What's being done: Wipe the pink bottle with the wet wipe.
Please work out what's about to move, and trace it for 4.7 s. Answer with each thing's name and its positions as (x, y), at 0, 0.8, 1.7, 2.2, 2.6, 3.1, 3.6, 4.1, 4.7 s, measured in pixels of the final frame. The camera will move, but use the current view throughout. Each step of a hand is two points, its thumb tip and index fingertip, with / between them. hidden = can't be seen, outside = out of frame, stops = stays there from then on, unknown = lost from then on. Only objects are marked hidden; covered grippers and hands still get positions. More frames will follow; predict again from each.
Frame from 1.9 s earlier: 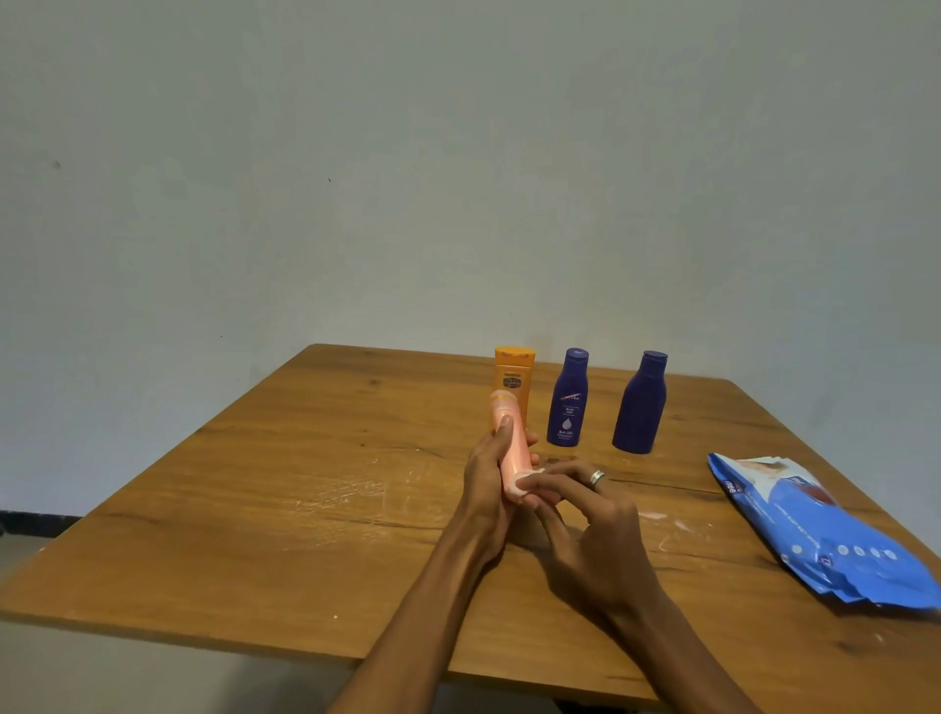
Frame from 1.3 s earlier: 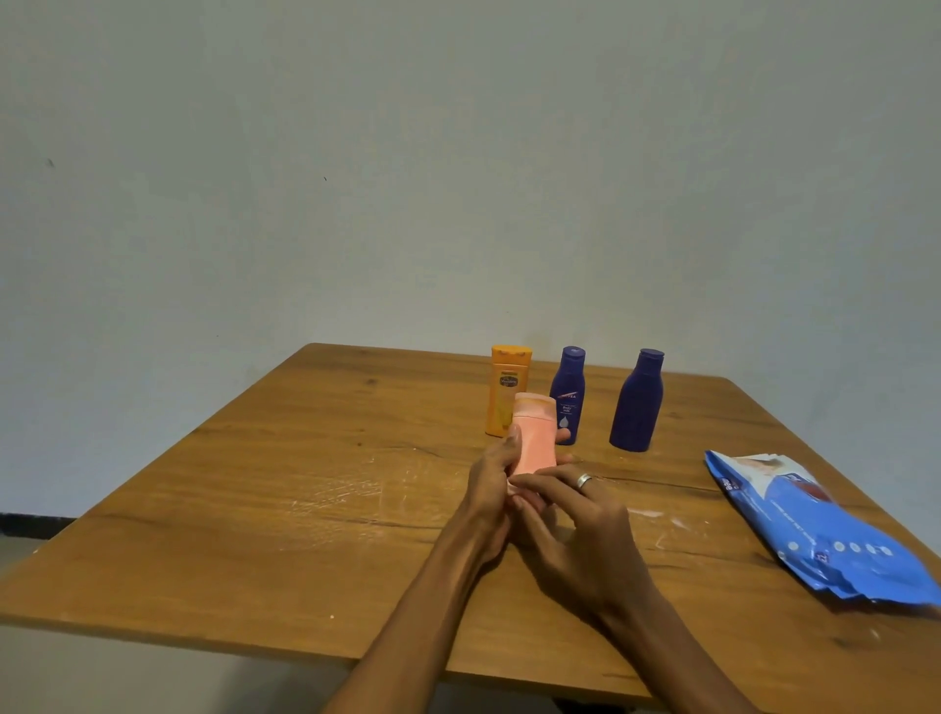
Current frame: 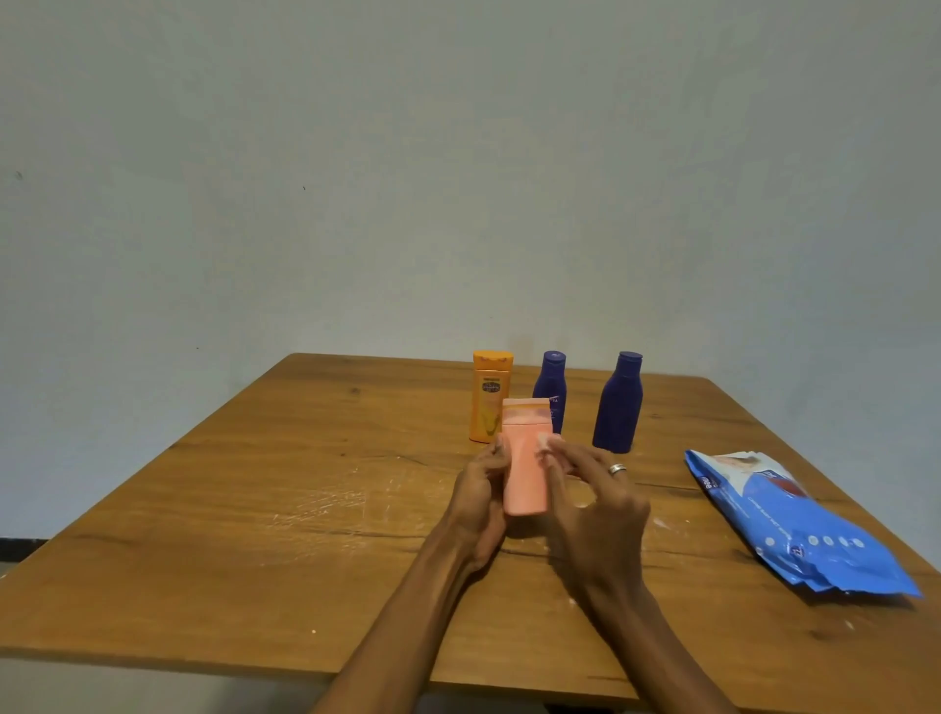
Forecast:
pink bottle: (526, 458) (539, 466) (537, 464) (538, 465) (524, 459) (514, 452) (514, 449) (515, 450) (503, 445)
crumpled white wet wipe: (544, 442) (557, 430) (557, 457) (558, 437) (560, 497) (509, 502) (569, 488) (535, 506) (524, 507)
left hand: (505, 444)/(523, 438) (526, 444)/(544, 436) (515, 443)/(535, 439) (518, 444)/(533, 441) (504, 445)/(516, 439) (498, 440)/(516, 441) (499, 436)/(504, 430) (505, 440)/(507, 428) (542, 445)/(504, 425)
right hand: (542, 469)/(554, 435) (555, 467)/(568, 428) (563, 483)/(561, 446) (555, 459)/(564, 425) (570, 513)/(558, 490) (510, 523)/(509, 501) (552, 494)/(559, 469) (521, 517)/(525, 485) (513, 527)/(515, 496)

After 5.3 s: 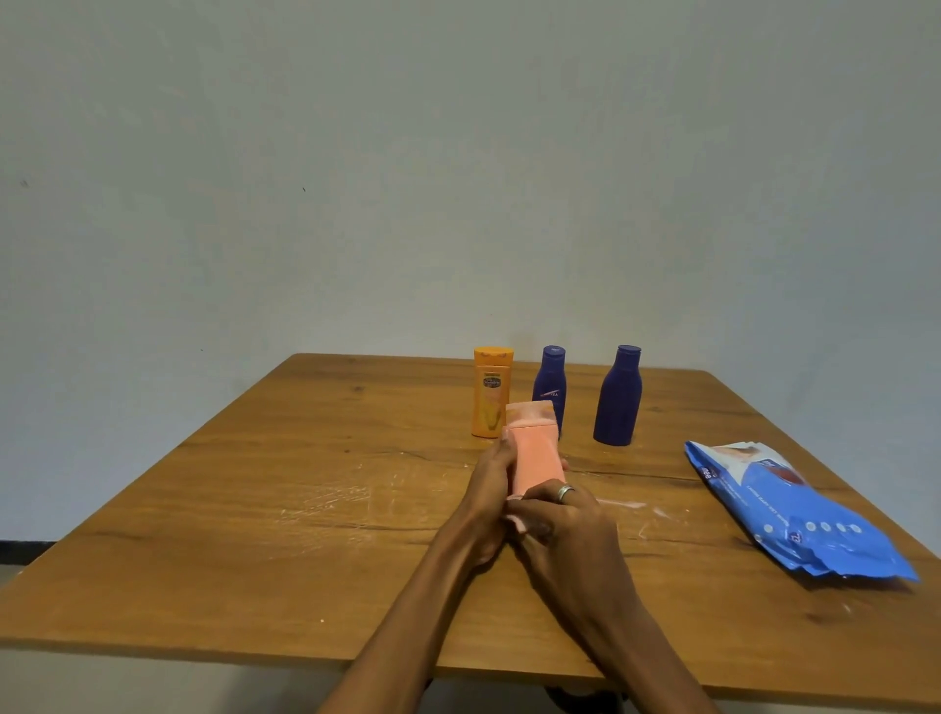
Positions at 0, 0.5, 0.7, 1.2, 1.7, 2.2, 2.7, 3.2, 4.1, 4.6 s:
crumpled white wet wipe: (515, 515) (545, 474) (538, 483) (549, 417) (547, 420) (517, 477) (527, 452) (528, 432) (556, 424) (578, 396)
left hand: (508, 430)/(533, 442) (508, 432)/(541, 443) (507, 433)/(538, 444) (519, 430)/(536, 431) (522, 432)/(540, 427) (498, 426)/(546, 438) (524, 443)/(538, 434) (512, 437)/(536, 435) (507, 430)/(531, 433) (528, 435)/(552, 440)
right hand: (508, 527)/(503, 499) (548, 492)/(549, 458) (548, 514)/(536, 471) (552, 436)/(560, 410) (549, 446)/(557, 415) (525, 516)/(517, 472) (540, 483)/(531, 445) (530, 448)/(538, 423) (556, 432)/(563, 416) (582, 396)/(587, 385)

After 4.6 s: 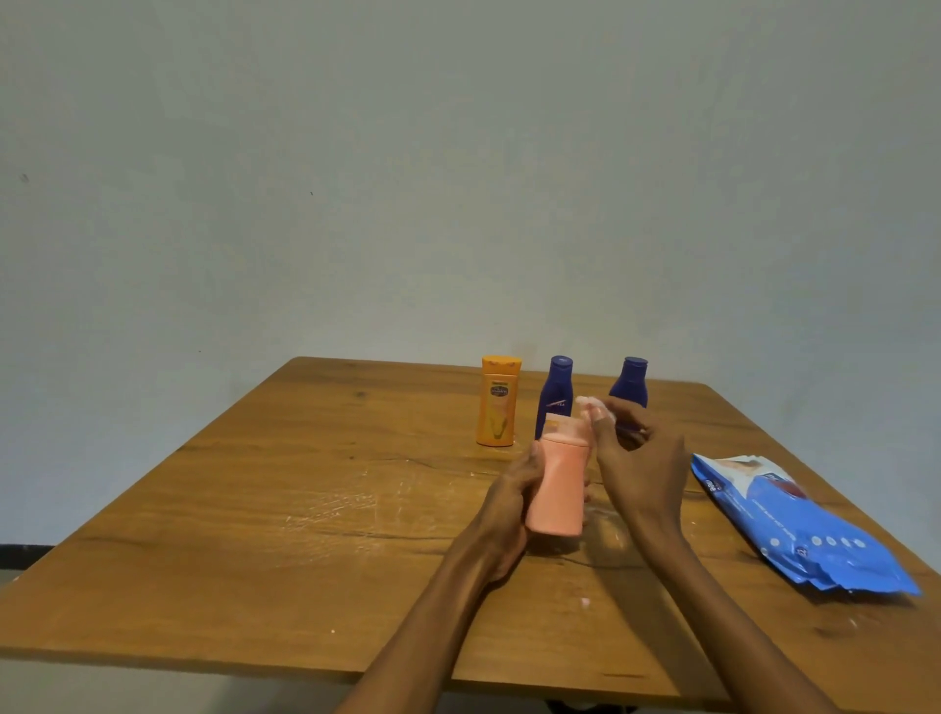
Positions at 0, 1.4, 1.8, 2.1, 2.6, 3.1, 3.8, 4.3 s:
pink bottle: (560, 476) (558, 476) (541, 471) (536, 470) (529, 466) (532, 466) (536, 463) (540, 473)
crumpled white wet wipe: (590, 408) (593, 429) (567, 467) (571, 504) (554, 509) (517, 513) (526, 481) (551, 445)
left hand: (539, 446)/(561, 451) (541, 444)/(563, 452) (519, 442)/(542, 448) (514, 441)/(535, 444) (508, 442)/(521, 432) (509, 443)/(529, 443) (512, 445)/(532, 443) (552, 453)/(549, 438)
right hand: (594, 408)/(599, 397) (594, 426)/(597, 409) (570, 483)/(574, 460) (568, 512)/(570, 484) (555, 522)/(552, 504) (519, 529)/(515, 500) (533, 495)/(526, 466) (553, 458)/(557, 430)

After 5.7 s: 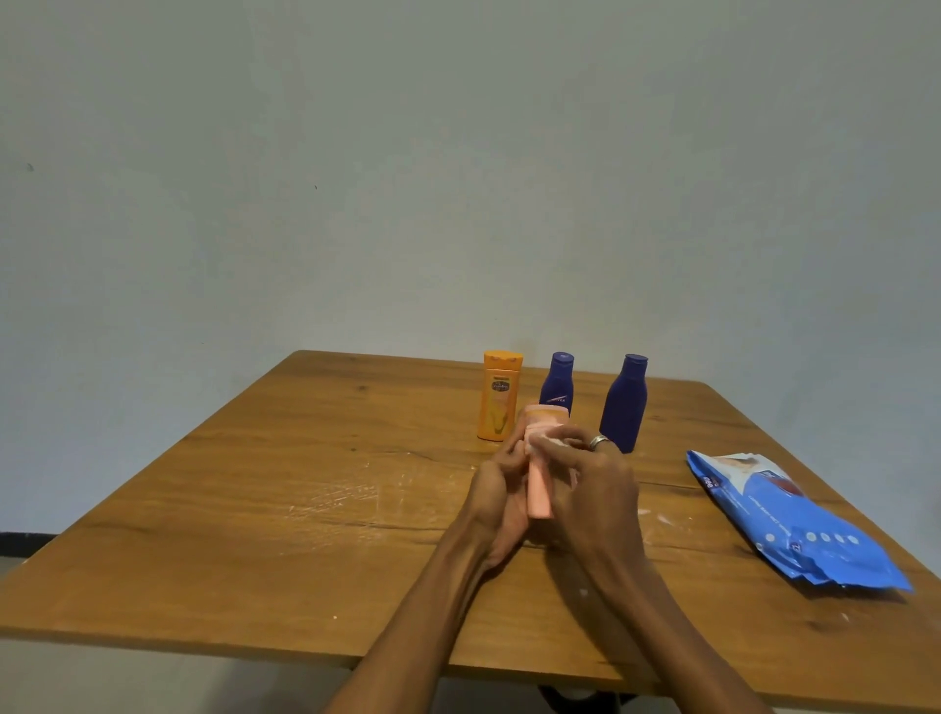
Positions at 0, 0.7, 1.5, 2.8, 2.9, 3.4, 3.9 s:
pink bottle: (540, 462) (541, 460) (538, 466) (428, 400) stops
crumpled white wet wipe: (535, 434) (560, 510) (552, 486) (543, 445) (542, 446) (547, 447) (552, 446)
left hand: (527, 450)/(544, 435) (522, 438)/(523, 413) (520, 442)/(532, 428) (435, 403)/(421, 383) (435, 399)/(420, 380) (434, 417)/(425, 389) (438, 426)/(425, 389)
right hand: (537, 474)/(536, 435) (563, 522)/(551, 498) (558, 495)/(553, 477) (549, 465)/(542, 443) (547, 467)/(539, 442) (552, 465)/(546, 442) (557, 464)/(551, 442)

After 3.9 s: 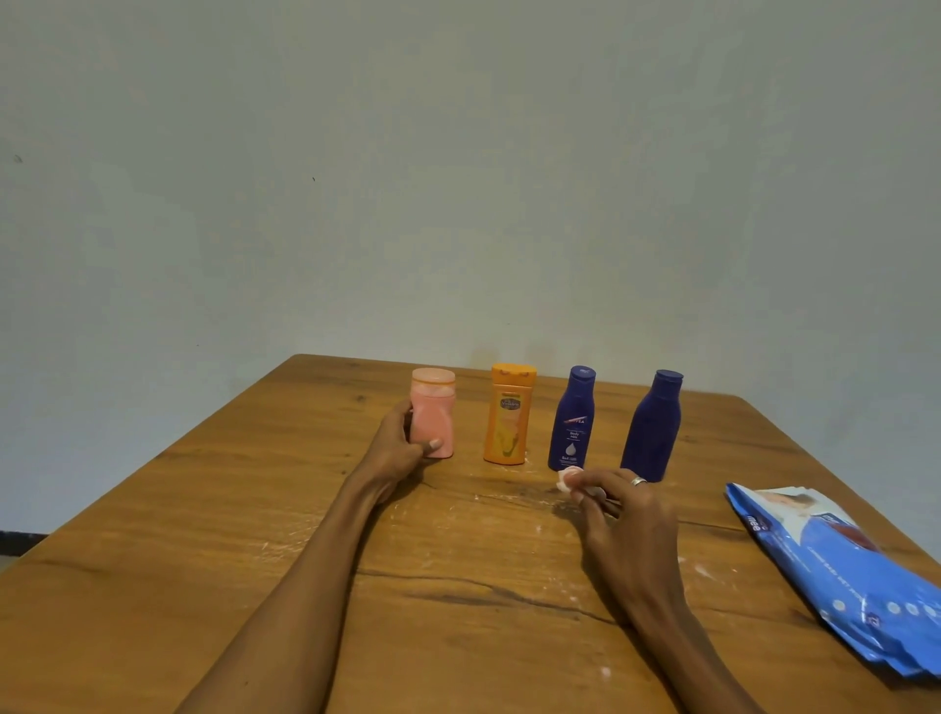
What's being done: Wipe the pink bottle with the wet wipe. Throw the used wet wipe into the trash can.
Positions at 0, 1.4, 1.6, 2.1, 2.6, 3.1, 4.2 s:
crumpled white wet wipe: (569, 478) (606, 536) (601, 530) (613, 470) (587, 372) (574, 352) outside
left hand: (439, 446)/(427, 403) (495, 540)/(490, 497) (514, 542)/(517, 498) (549, 505)/(542, 469) (545, 420)/(525, 396) (561, 368)/(539, 347) outside
right hand: (574, 499)/(567, 474) (608, 562)/(594, 534) (602, 557)/(590, 523) (622, 485)/(606, 461) (603, 399)/(574, 372) (578, 390)/(562, 355) outside

